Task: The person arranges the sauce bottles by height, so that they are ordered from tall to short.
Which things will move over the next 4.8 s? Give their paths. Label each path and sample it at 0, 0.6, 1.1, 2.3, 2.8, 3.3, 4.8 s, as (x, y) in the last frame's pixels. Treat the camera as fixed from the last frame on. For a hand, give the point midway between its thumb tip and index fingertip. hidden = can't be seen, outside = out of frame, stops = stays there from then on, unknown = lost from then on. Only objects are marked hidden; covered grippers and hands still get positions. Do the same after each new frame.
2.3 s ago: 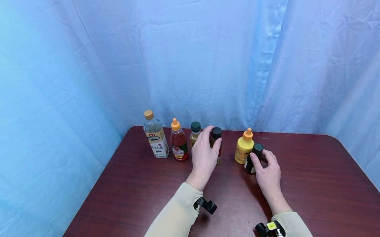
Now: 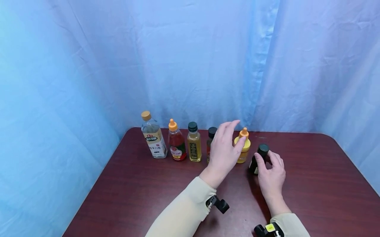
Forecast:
yellow squeeze bottle with orange cap: (242, 148) (242, 148) (243, 148) (243, 149) (238, 153) (235, 155) (234, 153)
left hand: (245, 128) (247, 130) (248, 132) (249, 135) (244, 138) (241, 141) (236, 146)

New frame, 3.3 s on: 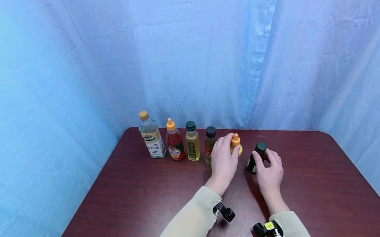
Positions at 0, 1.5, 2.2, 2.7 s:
left hand: (240, 140) (235, 145) (220, 158) (208, 160)

